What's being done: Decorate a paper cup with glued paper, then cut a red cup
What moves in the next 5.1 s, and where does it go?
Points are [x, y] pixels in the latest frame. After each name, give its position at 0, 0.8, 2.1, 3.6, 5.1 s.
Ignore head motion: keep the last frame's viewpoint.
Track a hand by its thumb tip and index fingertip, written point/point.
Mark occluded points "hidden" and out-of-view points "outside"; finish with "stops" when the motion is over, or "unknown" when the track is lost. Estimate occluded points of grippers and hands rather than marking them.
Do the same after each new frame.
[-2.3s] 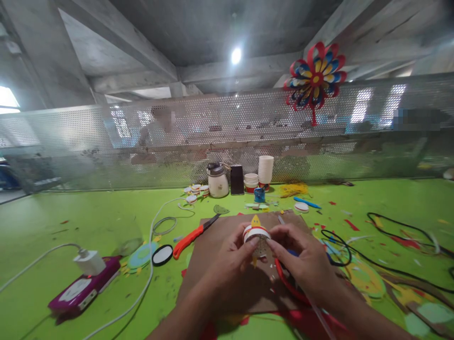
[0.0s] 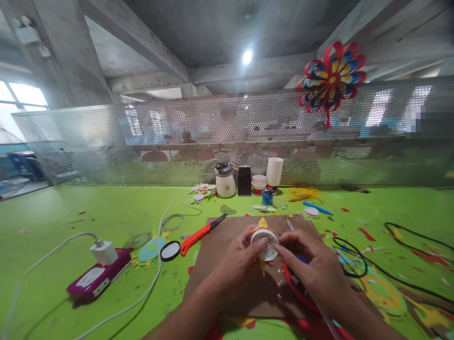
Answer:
left hand: [271, 239]/[273, 237] [271, 240]/[272, 237] [270, 237]/[268, 222] [273, 243]/[268, 219] [275, 249]/[270, 220]
right hand: [276, 245]/[277, 248] [275, 246]/[277, 249] [280, 239]/[278, 243] [286, 228]/[283, 235] [280, 233]/[280, 235]

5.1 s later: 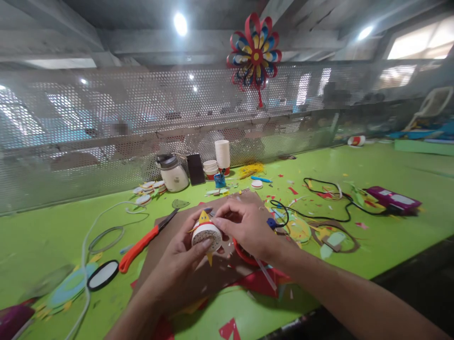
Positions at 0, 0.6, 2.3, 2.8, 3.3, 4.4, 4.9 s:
short white and red paper cup with yellow paper points: [206, 235] [207, 235] [202, 228] [207, 227] [207, 225] [200, 229] [198, 230]
left hand: [211, 239]/[209, 211] [214, 239]/[214, 214] [203, 226]/[204, 209] [195, 218]/[206, 206] [196, 220]/[205, 205] [184, 223]/[193, 204] [201, 238]/[200, 210]
right hand: [214, 222]/[214, 224] [216, 219]/[217, 224] [212, 227]/[213, 225] [219, 221]/[217, 226] [219, 219]/[217, 226] [217, 227]/[216, 239] [215, 231]/[211, 239]

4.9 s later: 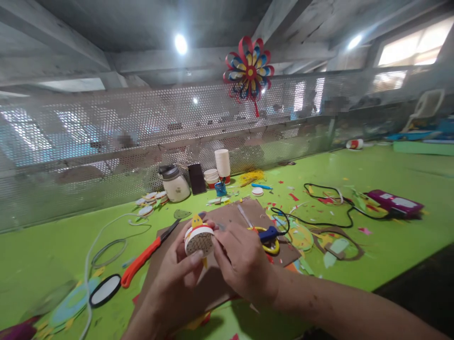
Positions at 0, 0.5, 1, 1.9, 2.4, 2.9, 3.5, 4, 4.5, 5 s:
short white and red paper cup with yellow paper points: [199, 240] [198, 241] [203, 245] [206, 246] [202, 242] [199, 242] [203, 239] [205, 239] stops
left hand: [202, 248]/[201, 220] [204, 248]/[203, 223] [208, 256]/[209, 225] [216, 238]/[210, 228] [209, 236]/[206, 228] [206, 235]/[199, 226] [206, 232]/[205, 224] [211, 236]/[211, 221] [197, 231]/[207, 221] [196, 230]/[203, 220]
right hand: [215, 240]/[212, 249] [214, 235]/[215, 240] [212, 234]/[215, 238] [217, 233]/[217, 238] [218, 227]/[216, 227] [212, 245]/[209, 239] [217, 238]/[214, 234] [212, 251]/[205, 223] [212, 246]/[207, 219] [212, 247]/[205, 223]

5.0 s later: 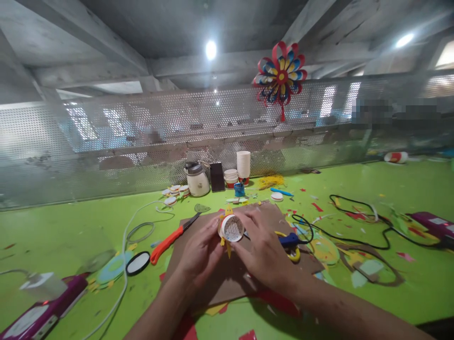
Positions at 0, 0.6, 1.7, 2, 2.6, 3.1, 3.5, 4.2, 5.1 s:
left hand: [221, 221]/[228, 213] [221, 222]/[230, 214] [217, 219]/[223, 213] [221, 221]/[225, 210] [222, 222]/[226, 212] [223, 221]/[230, 213] [221, 224]/[229, 216] [235, 225]/[237, 213] [237, 229]/[238, 220]

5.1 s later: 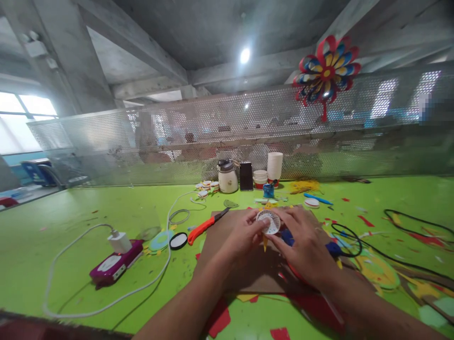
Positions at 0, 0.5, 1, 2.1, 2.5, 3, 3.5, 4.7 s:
short white and red paper cup with yellow paper points: [267, 223] [269, 224] [268, 224] [268, 216] [268, 215] [269, 214] [269, 215] [262, 214]
left hand: [272, 220]/[272, 213] [276, 224]/[274, 214] [275, 223]/[273, 215] [274, 219]/[268, 200] [257, 210]/[263, 200] [258, 207]/[265, 199] [265, 211]/[266, 201] [268, 213]/[268, 206]
right hand: [271, 231]/[270, 211] [272, 232]/[271, 213] [270, 233]/[270, 214] [270, 231]/[274, 206] [271, 231]/[276, 204] [271, 229]/[275, 203] [269, 226]/[273, 203] [274, 223]/[277, 209]

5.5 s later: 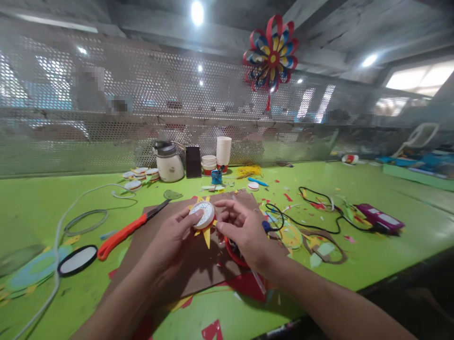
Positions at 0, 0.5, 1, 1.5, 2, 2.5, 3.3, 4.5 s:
short white and red paper cup with yellow paper points: [203, 216] [202, 215] [205, 215] [205, 214] [208, 212] [211, 210] [213, 212] [211, 214]
left hand: [209, 214]/[210, 203] [209, 213]/[211, 203] [207, 212]/[203, 199] [209, 213]/[208, 203] [215, 222]/[207, 197] [216, 218]/[212, 200] [215, 215]/[218, 205] [205, 210]/[215, 208]
right hand: [215, 228]/[215, 208] [218, 217]/[218, 205] [213, 220]/[210, 209] [213, 220]/[212, 210] [216, 215]/[213, 208] [221, 210]/[219, 210] [221, 206]/[219, 211] [223, 210]/[216, 205]

